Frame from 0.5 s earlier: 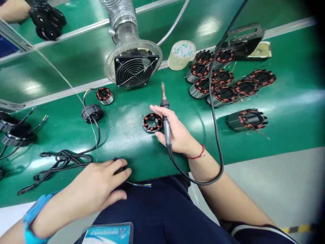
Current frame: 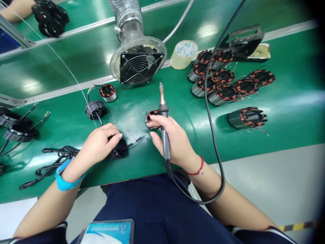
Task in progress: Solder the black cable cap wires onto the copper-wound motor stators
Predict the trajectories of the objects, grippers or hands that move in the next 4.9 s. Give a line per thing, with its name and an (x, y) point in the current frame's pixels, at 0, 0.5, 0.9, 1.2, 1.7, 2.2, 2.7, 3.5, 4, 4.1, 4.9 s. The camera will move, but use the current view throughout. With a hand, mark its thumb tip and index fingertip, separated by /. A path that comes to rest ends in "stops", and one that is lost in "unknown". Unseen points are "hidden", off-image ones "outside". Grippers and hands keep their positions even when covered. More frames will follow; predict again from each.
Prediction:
soldering iron: (165, 129) (153, 137) (151, 138) (150, 141) (155, 134) (163, 130) (189, 139) (187, 137) (186, 139) (186, 139) (160, 117)
black cable cap: (119, 147) (117, 152) (116, 153) (116, 153) (121, 151) (121, 147) (121, 135) stops
solder wire: (81, 89) (78, 91) (75, 89) (64, 107) (75, 88) (80, 88) (88, 87) (93, 88) (94, 90) (95, 90) (91, 88)
left hand: (121, 134)/(119, 142) (115, 141)/(117, 146) (115, 143)/(117, 148) (111, 133)/(111, 129) (134, 136)/(134, 126) (138, 129)/(135, 134) (138, 115)/(136, 120) stops
right hand: (154, 133)/(150, 119) (138, 141)/(139, 125) (133, 144)/(136, 126) (134, 145)/(133, 130) (135, 140)/(144, 119) (146, 130)/(152, 114) (168, 133)/(170, 124) (168, 133)/(170, 124) (166, 134)/(167, 125) (166, 134)/(167, 125) (150, 117)/(147, 101)

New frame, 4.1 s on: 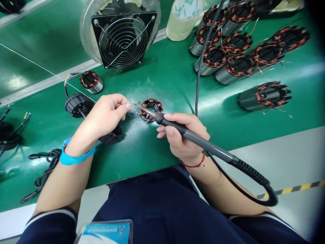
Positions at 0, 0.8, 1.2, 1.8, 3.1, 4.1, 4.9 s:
soldering iron: (188, 134) (155, 108) (154, 109) (158, 107) (152, 107) (184, 142) (182, 134)
copper-wound stator: (151, 110) (147, 107) (146, 111) (147, 111) (143, 111) (147, 110) (147, 110)
solder wire: (66, 81) (59, 80) (53, 79) (53, 70) (55, 78) (65, 86) (63, 85)
right hand: (163, 129)/(163, 118) (141, 109)/(136, 89) (139, 113)/(136, 94) (138, 111)/(139, 85) (140, 109)/(133, 91) (159, 136)/(163, 127) (159, 129)/(162, 112)

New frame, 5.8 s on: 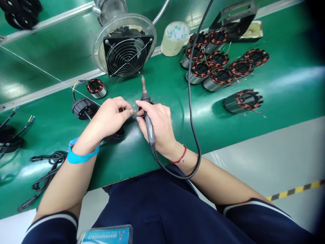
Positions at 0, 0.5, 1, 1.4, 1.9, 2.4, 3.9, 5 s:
soldering iron: (148, 119) (157, 112) (160, 115) (155, 115) (186, 143) (184, 144) (153, 114) (155, 115)
solder wire: (70, 86) (69, 80) (70, 84) (73, 90) (82, 94) (86, 97) (75, 92) (80, 86)
left hand: (132, 111)/(132, 116) (133, 112)/(134, 115) (131, 115)/(134, 118) (133, 115)/(135, 118) (133, 115)/(137, 118) (135, 115)/(137, 118) (134, 114)/(136, 115) (138, 113)/(138, 116)
right hand: (140, 117)/(136, 104) (140, 113)/(142, 94) (145, 117)/(140, 102) (144, 114)/(137, 101) (166, 138)/(169, 130) (163, 140)/(166, 130) (145, 113)/(136, 102) (147, 113)/(140, 102)

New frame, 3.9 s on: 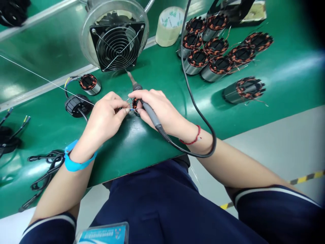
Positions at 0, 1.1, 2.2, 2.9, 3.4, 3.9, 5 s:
soldering iron: (147, 108) (149, 109) (149, 108) (146, 106) (145, 108) (152, 107) (161, 98)
copper-wound stator: (138, 106) (143, 104) (150, 110) (150, 110) (152, 112) (159, 109) (117, 103)
black cable cap: hidden hidden (116, 113) (113, 113) (114, 114) (115, 112) (83, 110)
solder wire: (63, 89) (67, 81) (50, 81) (47, 79) (49, 72) (49, 70) (17, 56)
left hand: (128, 109)/(131, 110) (132, 108)/(133, 111) (130, 105)/(124, 109) (125, 104)/(120, 109) (125, 108)/(120, 112) (128, 107)/(122, 113) (97, 100)/(95, 107)
right hand: (140, 108)/(130, 97) (141, 107)/(133, 97) (143, 108)/(134, 92) (137, 103)/(130, 91) (137, 104)/(132, 91) (145, 104)/(137, 89) (149, 103)/(147, 83)

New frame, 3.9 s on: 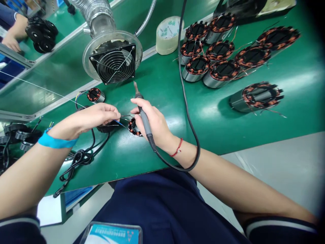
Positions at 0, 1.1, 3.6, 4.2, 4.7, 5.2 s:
soldering iron: (144, 118) (151, 111) hidden hidden hidden (159, 107)
copper-wound stator: (135, 127) (114, 115) (51, 82) stops
black cable cap: (107, 125) (86, 121) (27, 92) stops
black cable cap: (31, 142) (31, 142) (41, 150) outside (29, 154) (111, 129)
black cable cap: (23, 133) (23, 133) (31, 141) outside (43, 155) (109, 150)
solder wire: (61, 96) (48, 87) hidden hidden hidden (44, 103)
left hand: (123, 118)/(119, 123) (100, 111)/(99, 117) (33, 170)/(29, 166) outside unknown
right hand: (138, 115)/(130, 103) (141, 115)/(137, 98) unknown

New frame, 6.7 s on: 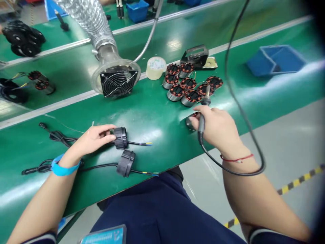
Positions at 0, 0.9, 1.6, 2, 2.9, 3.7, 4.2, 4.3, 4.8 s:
soldering iron: (203, 115) (137, 129) (147, 114) (145, 118) (142, 120) (146, 118) (153, 117) (153, 120) (169, 125)
black cable cap: (120, 138) (119, 150) (122, 143) (122, 143) (122, 143) (122, 143) (122, 143) (122, 143) (120, 141)
copper-wound stator: (194, 123) (133, 125) (136, 122) (137, 123) (135, 124) (138, 121) (141, 121) stops
solder wire: (39, 103) (66, 92) (47, 109) stops
left hand: (115, 134)/(115, 129) (127, 137)/(123, 145) (118, 120)/(119, 126) (128, 122)/(125, 126) (132, 115)/(128, 125) (135, 126)/(131, 131) (136, 118)/(129, 126) (137, 122)/(130, 131) (136, 149)/(137, 154)
right hand: (191, 119)/(191, 112) (117, 138)/(117, 117) (139, 125)/(131, 111) (137, 131)/(133, 113) (133, 133)/(130, 115) (136, 128)/(134, 109) (137, 125)/(140, 105) (138, 124)/(139, 108) (157, 130)/(155, 116)

